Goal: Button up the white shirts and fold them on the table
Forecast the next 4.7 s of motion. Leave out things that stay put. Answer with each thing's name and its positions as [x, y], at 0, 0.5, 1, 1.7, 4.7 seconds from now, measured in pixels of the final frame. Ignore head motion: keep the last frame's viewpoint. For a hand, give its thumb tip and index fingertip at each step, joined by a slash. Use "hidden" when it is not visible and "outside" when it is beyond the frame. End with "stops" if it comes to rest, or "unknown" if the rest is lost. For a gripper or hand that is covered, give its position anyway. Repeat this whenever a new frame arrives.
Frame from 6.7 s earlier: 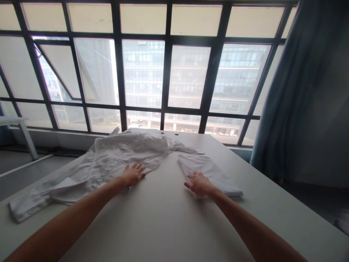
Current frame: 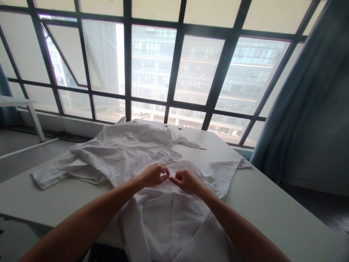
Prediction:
white long-sleeved shirt: [172, 213] [172, 214] [173, 213] [173, 214] [131, 145]
left hand: [167, 176]/[170, 177] [173, 183]/[171, 184] [171, 179]/[171, 181] [171, 179]/[166, 185] [136, 150]/[133, 146]
right hand: [171, 179]/[177, 184] [174, 180]/[175, 185] [179, 184]/[181, 187] [175, 176]/[175, 180] [184, 165]/[184, 159]

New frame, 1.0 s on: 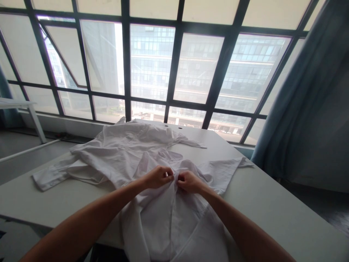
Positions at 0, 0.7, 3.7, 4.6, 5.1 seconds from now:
white long-sleeved shirt: [173, 213] [174, 214] [131, 145] [128, 147] [128, 147]
left hand: [171, 178]/[171, 181] [171, 178]/[166, 184] [137, 150]/[133, 146] [172, 171]/[170, 164] [172, 171]/[170, 164]
right hand: [180, 184]/[181, 187] [175, 175]/[175, 179] [184, 164]/[184, 158] [187, 173]/[186, 168] [187, 173]/[186, 167]

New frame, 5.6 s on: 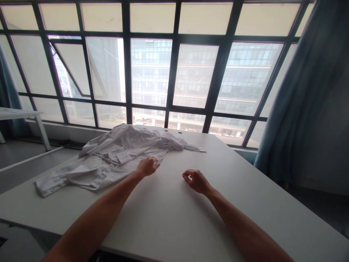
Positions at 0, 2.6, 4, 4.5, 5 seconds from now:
white long-sleeved shirt: [128, 151] [177, 211] [178, 217] stops
left hand: [159, 164]/[158, 162] [155, 169]/[157, 160] [154, 173]/[158, 162] [159, 161]/[159, 164] [163, 160]/[161, 163]
right hand: [185, 176]/[182, 178] [223, 170]/[223, 166] unknown

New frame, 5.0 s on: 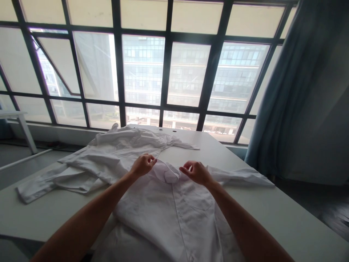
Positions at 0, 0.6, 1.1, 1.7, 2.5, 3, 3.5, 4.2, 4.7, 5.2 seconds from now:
left hand: [156, 159]/[155, 162] [156, 163]/[158, 166] [157, 163]/[157, 158] [165, 168]/[166, 155] [170, 166]/[165, 166] [157, 163]/[157, 167] [173, 171]/[170, 168] [173, 179]/[169, 180] [169, 170]/[167, 172] [170, 177]/[169, 178]
right hand: [179, 168]/[184, 170] [179, 166]/[179, 167] [184, 170]/[182, 170] [171, 171]/[171, 170] [169, 178]/[170, 179] [185, 169]/[184, 169] [179, 166]/[178, 165] [182, 176]/[183, 176] [170, 177]/[169, 168] [184, 162]/[183, 160]

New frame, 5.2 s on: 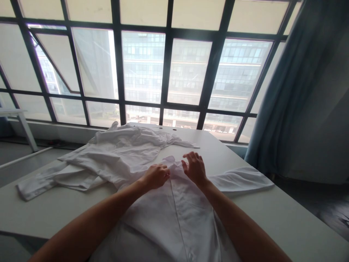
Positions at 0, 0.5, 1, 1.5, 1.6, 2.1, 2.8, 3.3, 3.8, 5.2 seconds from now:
left hand: [169, 175]/[168, 176] [165, 189]/[163, 174] [170, 176]/[169, 172] [170, 174]/[170, 173] [169, 175]/[171, 171] [167, 173]/[169, 174] [170, 174]/[167, 177] stops
right hand: [183, 161]/[182, 158] [171, 178]/[173, 175] [178, 176]/[177, 177] [174, 172]/[175, 176] [174, 172]/[175, 175] [178, 174]/[176, 177] [171, 175]/[172, 178] [173, 174]/[173, 176] [172, 175]/[172, 179] [171, 176]/[169, 176]

